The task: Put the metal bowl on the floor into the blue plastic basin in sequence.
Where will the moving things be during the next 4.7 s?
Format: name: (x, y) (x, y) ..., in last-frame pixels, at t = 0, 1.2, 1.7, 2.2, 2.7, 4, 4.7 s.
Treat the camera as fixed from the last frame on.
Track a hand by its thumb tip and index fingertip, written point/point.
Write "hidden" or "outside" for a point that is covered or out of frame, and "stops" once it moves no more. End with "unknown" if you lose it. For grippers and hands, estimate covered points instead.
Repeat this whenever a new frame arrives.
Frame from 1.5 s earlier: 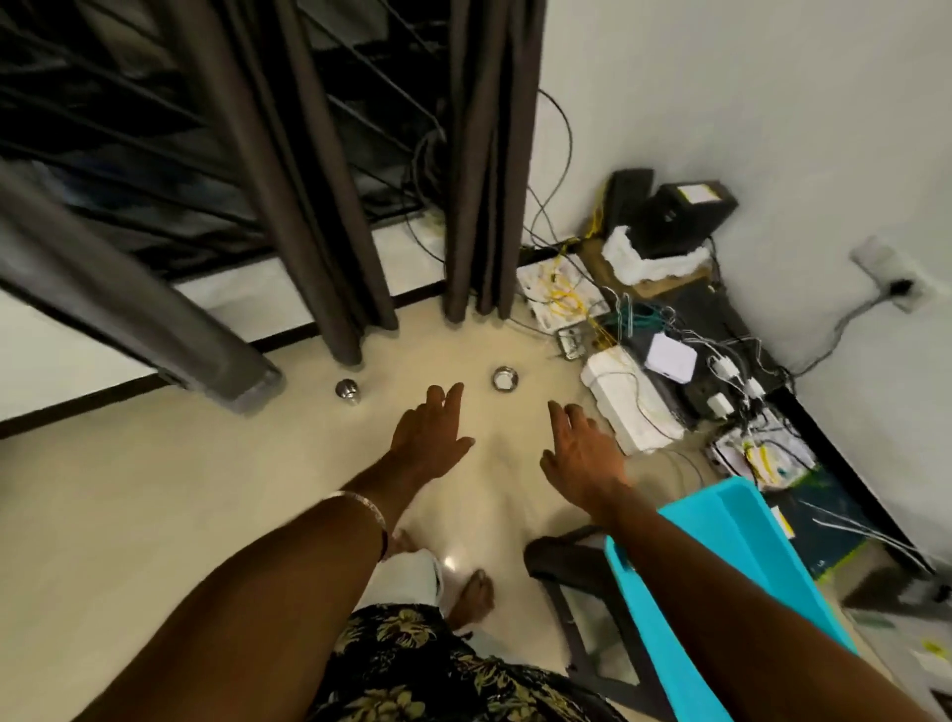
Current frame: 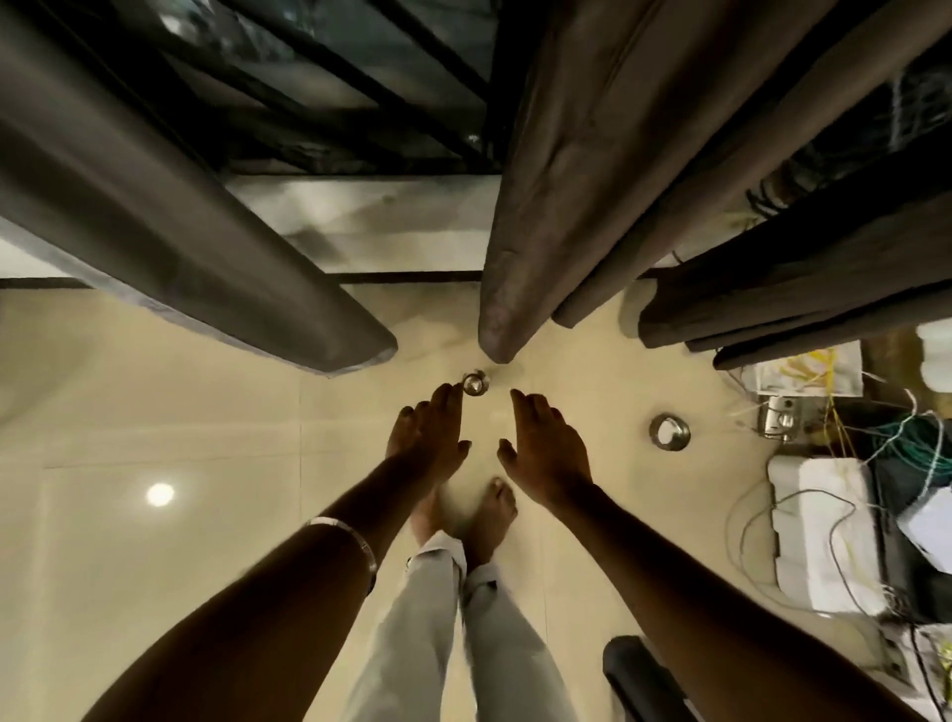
small steel bowl: (474, 383) (479, 387) (486, 394) (518, 425) (610, 551) outside outside
left hand: (469, 437)/(455, 380) (475, 392)/(474, 363) (480, 400)/(480, 368) (518, 441)/(518, 398) (606, 592)/(612, 520) outside outside
right hand: (499, 439)/(517, 388) (471, 395)/(484, 370) (479, 407)/(490, 377) (511, 450)/(528, 404) (604, 605)/(627, 552) outside outside

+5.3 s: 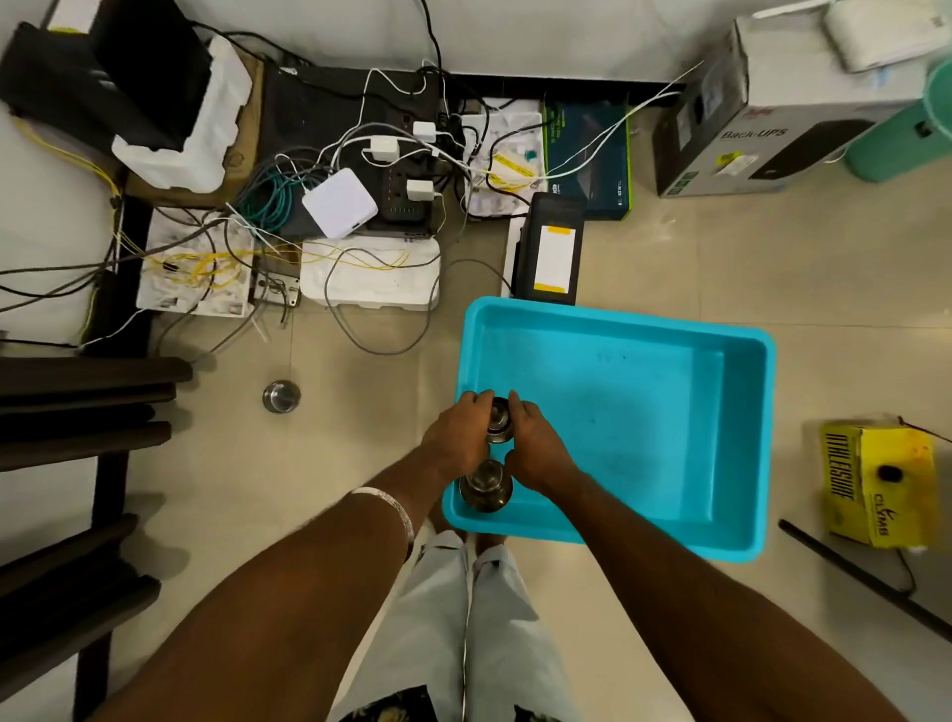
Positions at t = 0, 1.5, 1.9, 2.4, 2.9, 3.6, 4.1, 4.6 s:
round steel bowl: (281, 396) (281, 396) (281, 396) (281, 396) (281, 396) (280, 394) (236, 394) (131, 383)
left hand: (488, 440)/(492, 394) (151, 479)/(97, 423) (60, 471)/outside (159, 414)/(115, 390) (256, 400)/(222, 383) (281, 406)/(259, 385) (236, 410)/(212, 383) (124, 403)/(85, 356)
right hand: (506, 459)/(515, 391) (174, 457)/(157, 394) (89, 445)/(64, 394) (164, 405)/(140, 370) (261, 402)/(239, 378) (283, 401)/(263, 380) (235, 403)/(208, 374) (122, 393)/(84, 347)

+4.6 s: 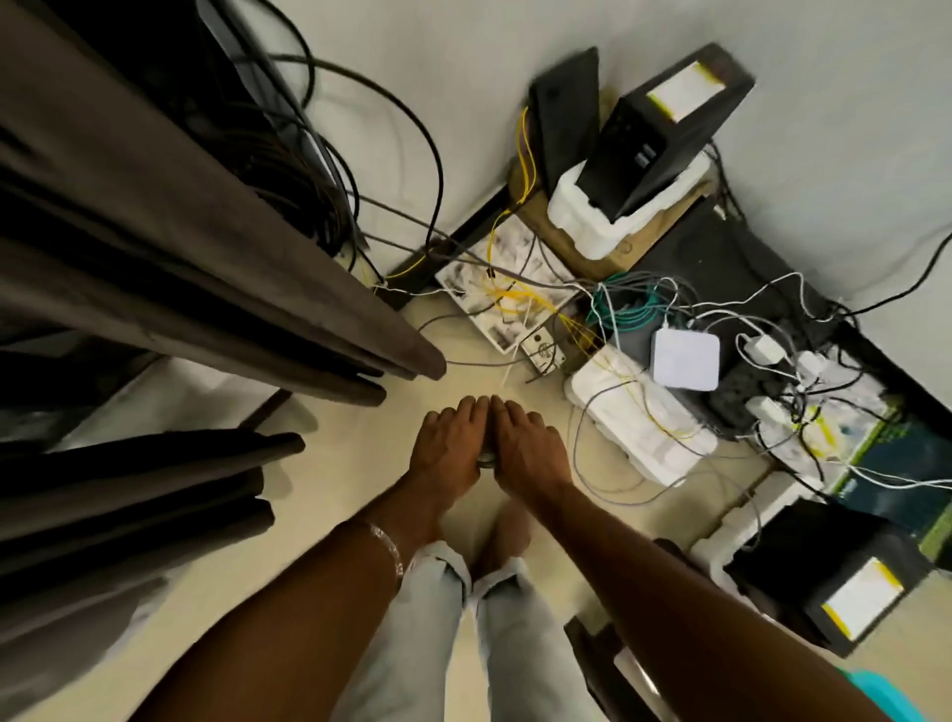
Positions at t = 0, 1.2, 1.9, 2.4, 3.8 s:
round steel bowl: (488, 441) outside outside outside outside
left hand: (477, 461)/(483, 395) outside/(822, 696) outside outside outside/(864, 713)
right hand: (493, 462)/(496, 394) outside outside outside outside

